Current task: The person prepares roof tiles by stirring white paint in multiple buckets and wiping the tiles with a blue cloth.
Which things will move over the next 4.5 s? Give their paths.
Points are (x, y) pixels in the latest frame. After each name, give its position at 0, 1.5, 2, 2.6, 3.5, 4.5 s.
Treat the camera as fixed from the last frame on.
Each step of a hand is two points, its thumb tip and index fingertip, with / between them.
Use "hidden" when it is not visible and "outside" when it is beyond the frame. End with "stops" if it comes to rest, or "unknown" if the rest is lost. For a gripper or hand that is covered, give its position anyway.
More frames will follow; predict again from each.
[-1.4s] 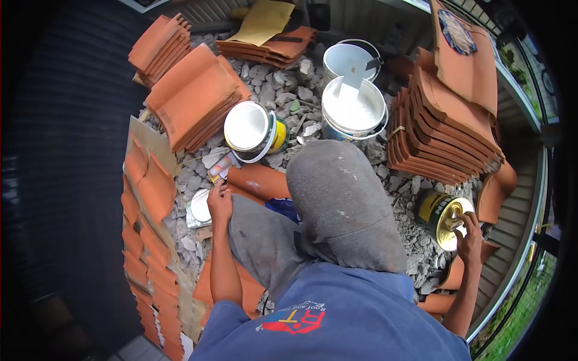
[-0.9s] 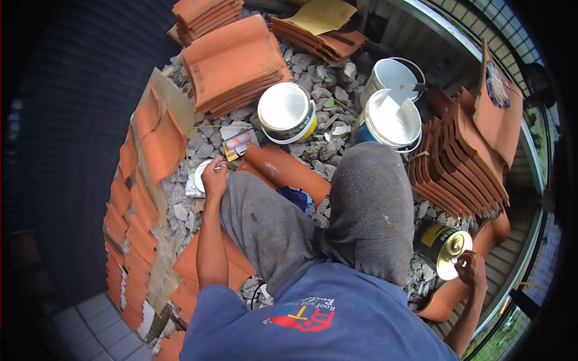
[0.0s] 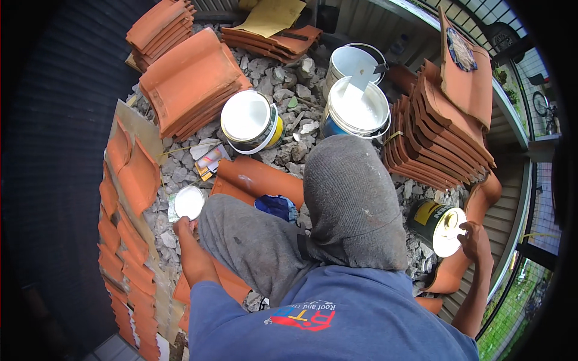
round gold paint can lid with white underside: (189, 202) (240, 113) stops
flat metal scraper blade: (360, 79) (360, 79) (352, 96) (366, 93) (368, 97) (376, 97)
left hand: (188, 216)/(187, 217) (247, 136)/(250, 126) (231, 160)/(225, 148) (223, 178)/(219, 163) (229, 183)/(223, 167) (229, 190)/(223, 175)
right hand: (463, 237)/(463, 228) (383, 99)/(387, 90) (357, 94)/(357, 83) (368, 93)/(370, 91) (366, 100)/(365, 100) (373, 103)/(373, 101)

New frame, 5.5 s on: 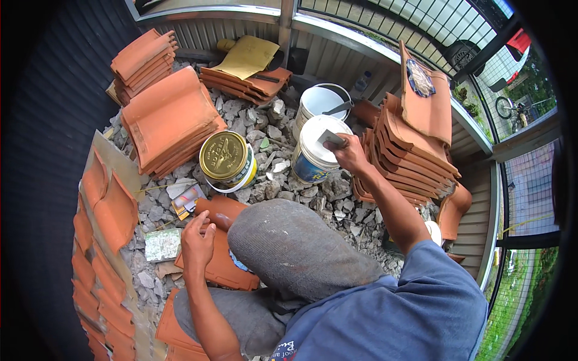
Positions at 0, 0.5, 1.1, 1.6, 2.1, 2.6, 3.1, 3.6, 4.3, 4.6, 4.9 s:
flat metal scraper blade: (329, 139) (334, 136) (337, 131) (345, 127) (343, 120) (336, 127) (326, 136) (335, 134) (332, 137) (332, 139) (331, 131)
left hand: (211, 226)/(206, 213) (217, 225)/(210, 212) (213, 224)/(208, 211) (215, 220)/(210, 206) (215, 220)/(210, 206) (215, 221)/(209, 208) (216, 219)/(211, 205) stops
right hand: (327, 146)/(328, 141) (335, 139)/(336, 134) (336, 134)/(338, 130) (346, 121)/(346, 122) (347, 109)/(346, 109) (337, 128)/(338, 125) (322, 138)/(324, 135) (339, 135)/(341, 130) (326, 141)/(329, 141) (332, 144)/(332, 139) (334, 134)/(335, 129)

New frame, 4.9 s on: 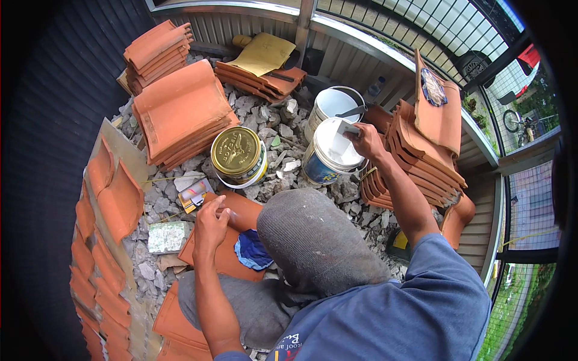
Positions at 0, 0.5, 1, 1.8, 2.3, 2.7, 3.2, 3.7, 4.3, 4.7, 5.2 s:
flat metal scraper blade: (345, 133) (339, 131) (359, 139) (353, 130) (352, 133) (351, 125) (355, 126) (349, 143) (347, 132) (361, 123) hidden
left hand: (227, 211)/(223, 197) (229, 214)/(225, 202) (180, 207)/(175, 200) (190, 238)/(186, 225) (197, 219)/(193, 205) (196, 214)/(192, 200) (195, 209)/(192, 196) (213, 202)/(212, 191) (219, 222)/(216, 210) (231, 222)/(231, 217) (235, 207)/(233, 202)
right hand: (348, 136)/(348, 131) (342, 132)/(343, 128) (356, 140)/(358, 142) (350, 134)/(354, 131) (347, 139)/(348, 139) (350, 130)/(352, 126) (351, 131)/(355, 128) (345, 151)/(346, 148) (347, 134)/(348, 129) (356, 128)/(356, 129) (336, 123)/(339, 126)

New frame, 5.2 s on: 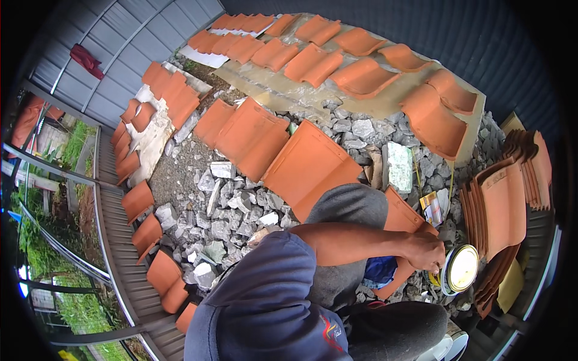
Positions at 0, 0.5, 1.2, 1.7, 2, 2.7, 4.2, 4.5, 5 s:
left hand: (433, 272)/(435, 269) (428, 273)/(430, 268) (426, 261)/(432, 257) (425, 262)/(432, 258) (427, 263)/(432, 259) (426, 263)/(432, 259) (428, 266)/(434, 262) stops
right hand: (442, 347)/(438, 348) (439, 350)/(438, 350) (428, 360)/(430, 360) (431, 350)/(432, 349) (426, 355)/(427, 355) (428, 355)/(429, 355) (431, 353)/(429, 352) (432, 358)/(430, 358) outside

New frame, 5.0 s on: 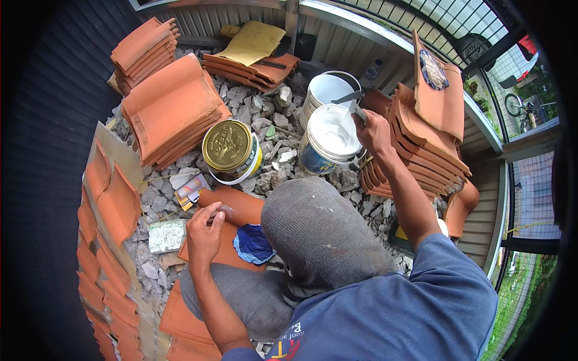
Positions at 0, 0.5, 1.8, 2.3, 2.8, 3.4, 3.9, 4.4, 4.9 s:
flat metal scraper blade: (353, 113) (333, 119) (337, 118) (351, 116) (346, 115) (347, 118) (346, 115) (337, 115) (355, 111)
right hand: (355, 115)/(357, 116) (330, 121)/(330, 122) (334, 120)/(335, 121) (350, 123)/(352, 122) (345, 122)/(347, 121) (343, 119)/(344, 123) (346, 119)/(348, 118) (332, 119)/(333, 120) (354, 114)/(354, 113)

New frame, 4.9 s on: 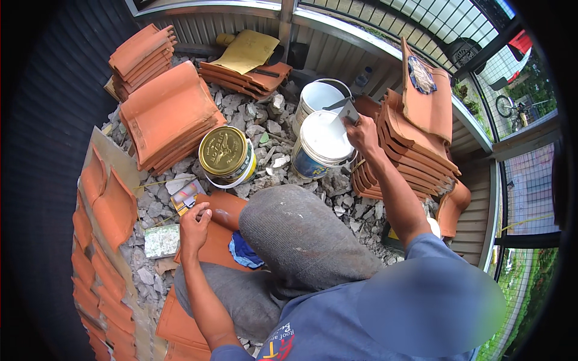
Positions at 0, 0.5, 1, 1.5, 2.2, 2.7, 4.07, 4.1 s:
flat metal scraper blade: (345, 116) (339, 125) (344, 129) (346, 119) (328, 126) (333, 117) (347, 120) (347, 120)
left hand: (209, 211)/(207, 205) (203, 216)/(202, 211) (201, 218)/(200, 212) (197, 222)/(195, 216) (195, 225)/(194, 219) (201, 220)/(199, 213) (205, 215)/(204, 209) (205, 215)/(204, 209)
right hand: (344, 119)/(345, 118) (337, 131)/(339, 129) (341, 127)/(341, 134) (346, 126)/(348, 124) (323, 131)/(323, 130) (331, 123)/(332, 119) (345, 127)/(347, 122) (346, 125)/(348, 120)

